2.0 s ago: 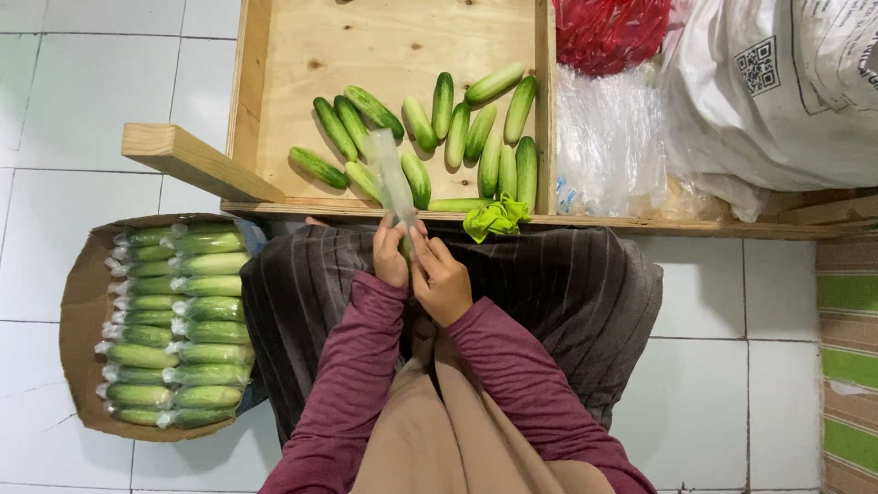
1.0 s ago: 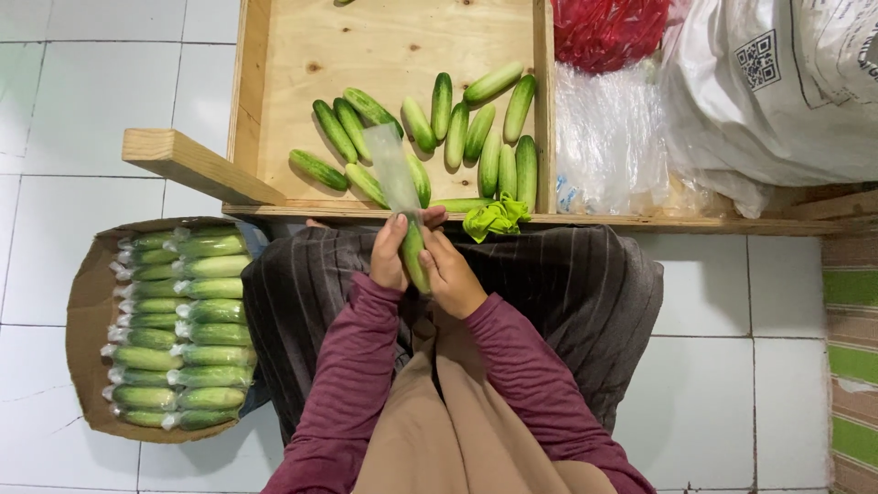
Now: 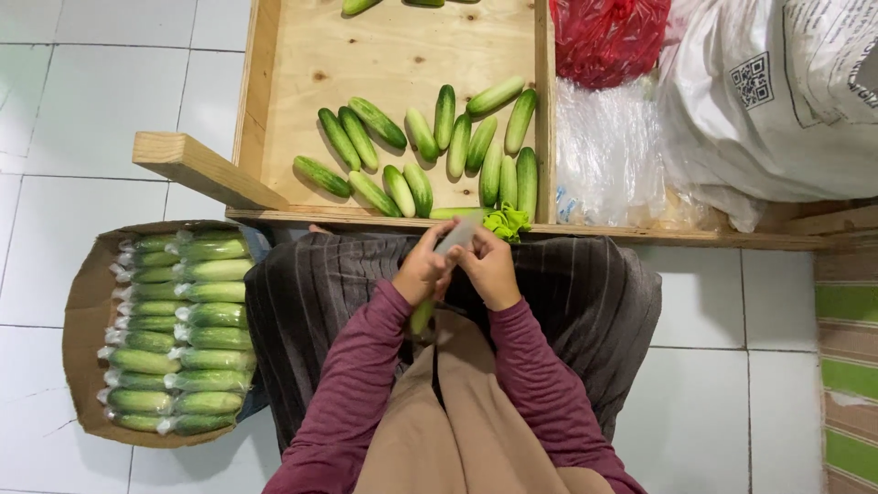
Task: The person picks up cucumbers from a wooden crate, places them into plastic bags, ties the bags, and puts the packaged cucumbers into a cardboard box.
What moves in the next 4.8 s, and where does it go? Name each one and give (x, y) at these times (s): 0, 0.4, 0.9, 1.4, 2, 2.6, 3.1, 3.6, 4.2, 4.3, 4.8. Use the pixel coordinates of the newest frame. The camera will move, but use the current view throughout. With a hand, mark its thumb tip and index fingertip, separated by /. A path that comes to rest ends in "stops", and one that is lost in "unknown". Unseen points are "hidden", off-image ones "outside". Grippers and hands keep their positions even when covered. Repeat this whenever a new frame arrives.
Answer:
cucumber in a clear plastic bag: (428, 299) (427, 304) (435, 285) (430, 268) (460, 279) (471, 227) (444, 239) (433, 248) (436, 246) (437, 246) (436, 254)
left hand: (454, 257)/(453, 222) (476, 276)/(464, 281) (458, 263)/(460, 267) (446, 265)/(445, 257) (429, 235)/(432, 230) (420, 222)/(418, 223) (419, 227)/(415, 227) (436, 239)/(432, 235) (443, 248)/(433, 240) (444, 253)/(433, 241) (440, 260)/(437, 248)
right hand: (442, 242)/(459, 253) (462, 234)/(460, 237) (494, 226)/(485, 231) (491, 239)/(486, 227) (440, 241)/(441, 236) (426, 241)/(420, 243) (424, 252)/(417, 246) (441, 241)/(437, 243) (448, 237)/(443, 228) (449, 237)/(439, 225) (438, 250)/(435, 238)

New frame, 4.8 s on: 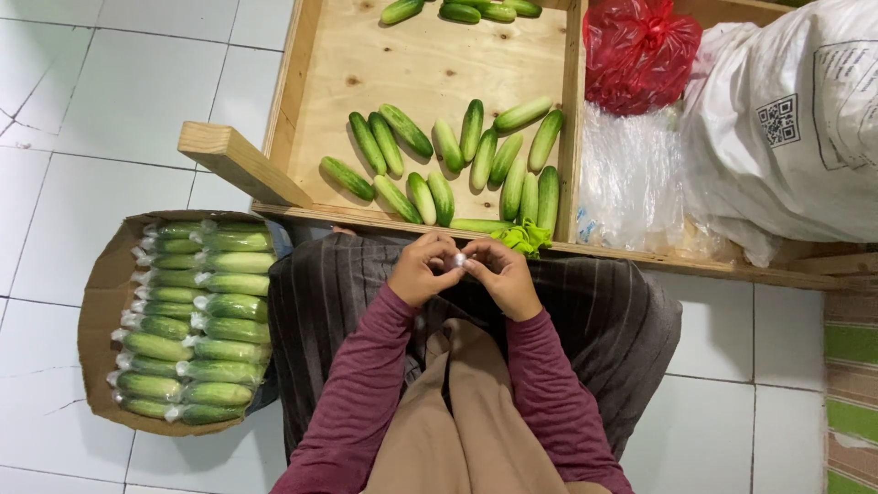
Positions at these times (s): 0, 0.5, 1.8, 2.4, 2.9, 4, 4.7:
cucumber in a clear plastic bag: (460, 263) (458, 266) (466, 286) (463, 285) (465, 289) (479, 293) (475, 282)
left hand: (463, 270)/(460, 258) (459, 265)/(457, 258) (471, 268)/(469, 262) (465, 254)/(460, 250) (463, 254)/(465, 246) (473, 265)/(470, 259) (481, 255)/(468, 238)
right hand: (463, 260)/(460, 247) (461, 262)/(466, 268) (473, 259)/(471, 252) (470, 253)/(466, 246) (475, 251)/(466, 248) (477, 252)/(475, 254) (500, 238)/(474, 238)

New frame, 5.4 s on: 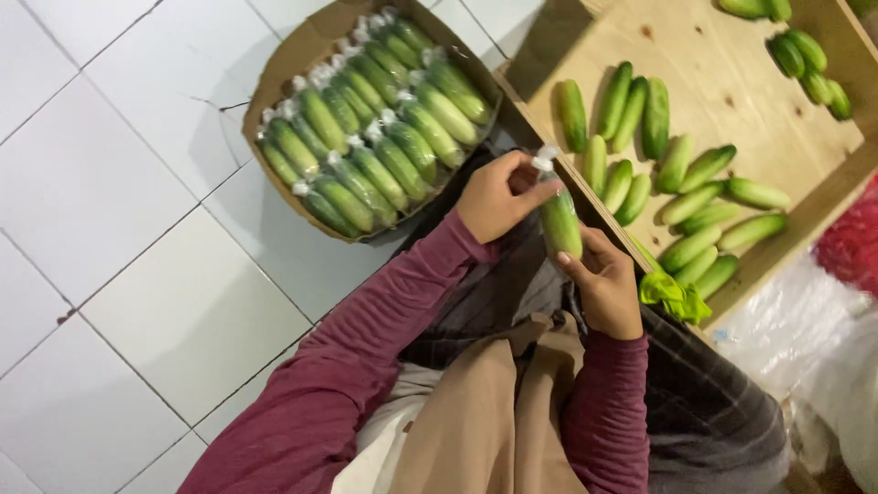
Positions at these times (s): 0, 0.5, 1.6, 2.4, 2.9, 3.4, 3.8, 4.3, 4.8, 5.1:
cucumber in a clear plastic bag: (560, 220) (390, 125) (345, 89) (355, 92) stops
lime green cloth: (674, 296) (674, 296) (674, 296) (674, 296) (663, 290) (658, 280) (647, 269) (638, 261) stops
left hand: (559, 187)/(539, 176) (347, 127)/(338, 120) (345, 120)/(340, 86) (511, 138)/(521, 116) (621, 260)/(633, 248) (619, 230)/(621, 231) (601, 184)/(602, 178) (613, 174)/(600, 170) (634, 205)/(644, 176) (636, 214)/(653, 180)
right hand: (557, 251)/(561, 222) (400, 148)/(410, 135) (365, 119)/(356, 93) (541, 200)/(555, 174) (637, 288)/(661, 280) (637, 290)/(644, 279) (644, 271)/(651, 262) (629, 266)/(655, 261) (624, 263)/(647, 259) (629, 263)/(649, 258)

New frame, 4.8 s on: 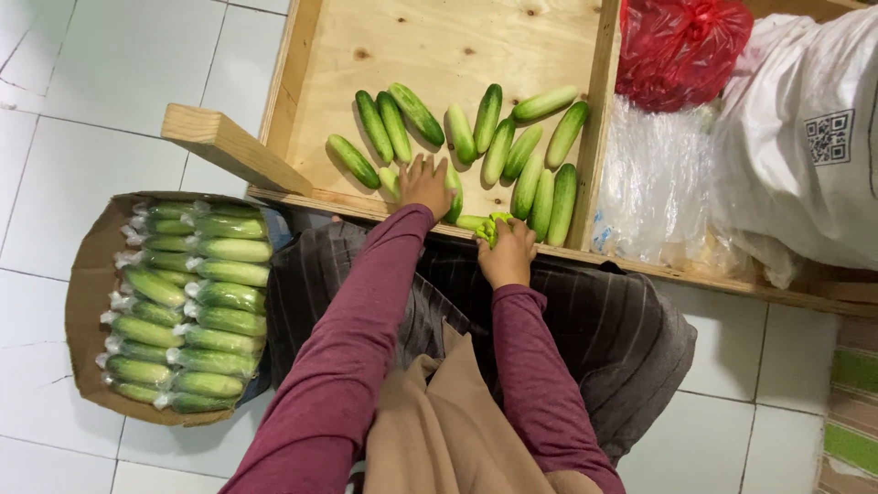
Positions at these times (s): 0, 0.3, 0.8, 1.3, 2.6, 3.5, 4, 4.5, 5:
lime green cloth: (492, 228) (492, 226) (495, 220) (471, 233) (455, 260) (488, 229) (442, 256) (463, 242) (488, 234)
pale green cucumber: (454, 192) (455, 189) (473, 182) (457, 237) (460, 226) (466, 249) (444, 217) (455, 235) (471, 252)
left hand: (453, 189)/(443, 160) (463, 193)/(454, 157) (477, 171)/(456, 150) (463, 191)/(464, 202) (454, 201)/(455, 200) (467, 217)/(472, 216) (427, 192)/(442, 186) (457, 204)/(465, 195) (475, 222)/(483, 207)
right hand: (480, 242)/(498, 222) (481, 240)/(497, 222) (497, 230)/(504, 215) (478, 239)/(475, 211) (439, 276)/(439, 253) (482, 241)/(498, 207) (437, 272)/(435, 245) (460, 253)/(467, 223) (486, 242)/(492, 212)

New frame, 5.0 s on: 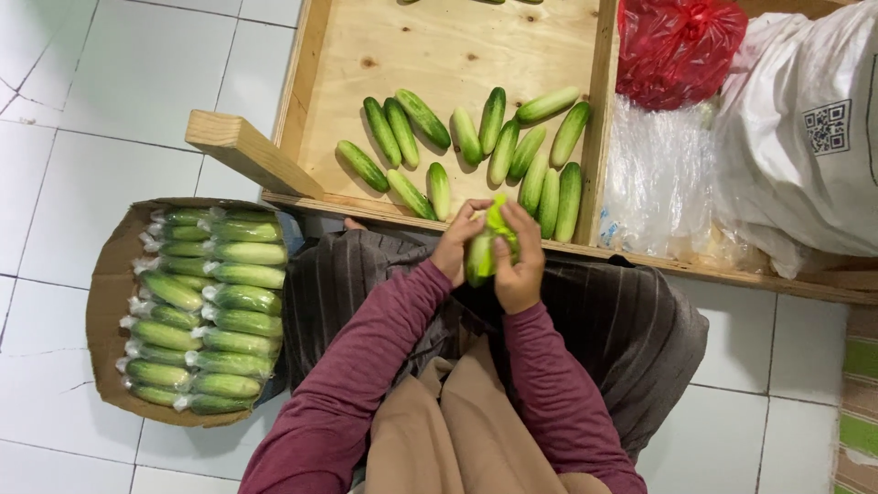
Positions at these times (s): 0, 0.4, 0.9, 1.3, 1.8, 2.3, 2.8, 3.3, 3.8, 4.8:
lime green cloth: (499, 228) (496, 236) (509, 231) (511, 231) (504, 232) (501, 233) (511, 233) (463, 253) (501, 234) (470, 253)
pale green cucumber: (480, 248) (477, 232) (484, 231) (485, 234) (481, 233) (476, 241) (480, 254) (460, 222) (478, 253) (462, 224)
left hand: (484, 219)/(491, 205) (479, 209)/(482, 195) (488, 216)/(493, 195) (496, 220)/(500, 198) (487, 216)/(490, 194) (475, 205)/(492, 197) (495, 221)/(505, 212) (441, 186)/(458, 186) (485, 216)/(489, 210) (450, 191)/(465, 182)
right hand: (497, 236)/(502, 207) (486, 242)/(497, 213) (505, 234)/(515, 208) (510, 234)/(520, 209) (499, 236)/(507, 214) (494, 236)/(502, 216) (509, 233)/(515, 213) (453, 261)/(451, 245) (500, 232)/(505, 211) (461, 259)/(457, 244)

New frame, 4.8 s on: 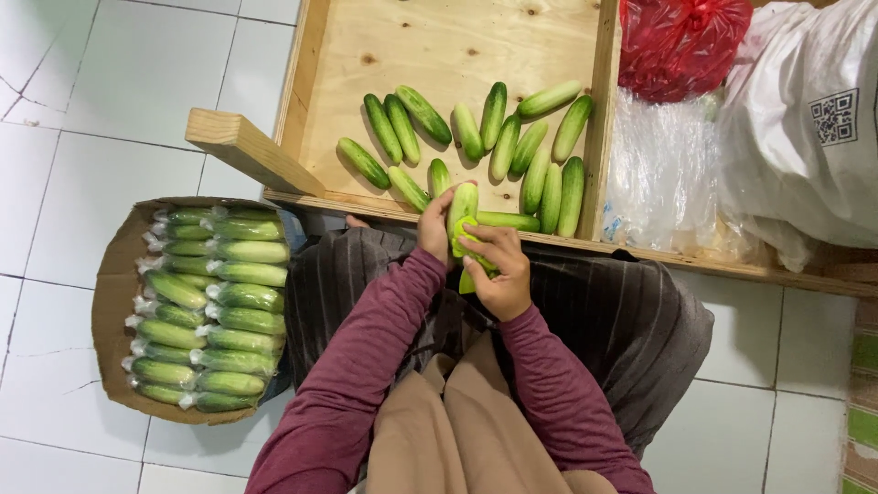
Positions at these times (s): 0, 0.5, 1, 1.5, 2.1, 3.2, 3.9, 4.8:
lime green cloth: (471, 247) (480, 244) (514, 233) (521, 234) (529, 235) (529, 235) (529, 235) hidden
pale green cucumber: (464, 220) (471, 223) (468, 230) (540, 240) (663, 287) (672, 264) (669, 265) (570, 233)
narrow clear plastic bag: hidden hidden hidden hidden hidden (656, 175) (655, 162) (536, 210)
left hand: (451, 186)/(466, 177) (460, 198)/(464, 190) (454, 196)/(453, 194) (530, 213)/(533, 198) (657, 226)/(665, 219) (657, 228)/(659, 207) (647, 196)/(655, 162) (520, 229)/(525, 209)
right hand: (462, 254)/(457, 239) (474, 244)/(473, 227) (500, 243)/(515, 222) (516, 256)/(565, 215) (649, 296)/(676, 266) (657, 273)/(688, 244) (650, 272)/(685, 244) (546, 246)/(583, 212)

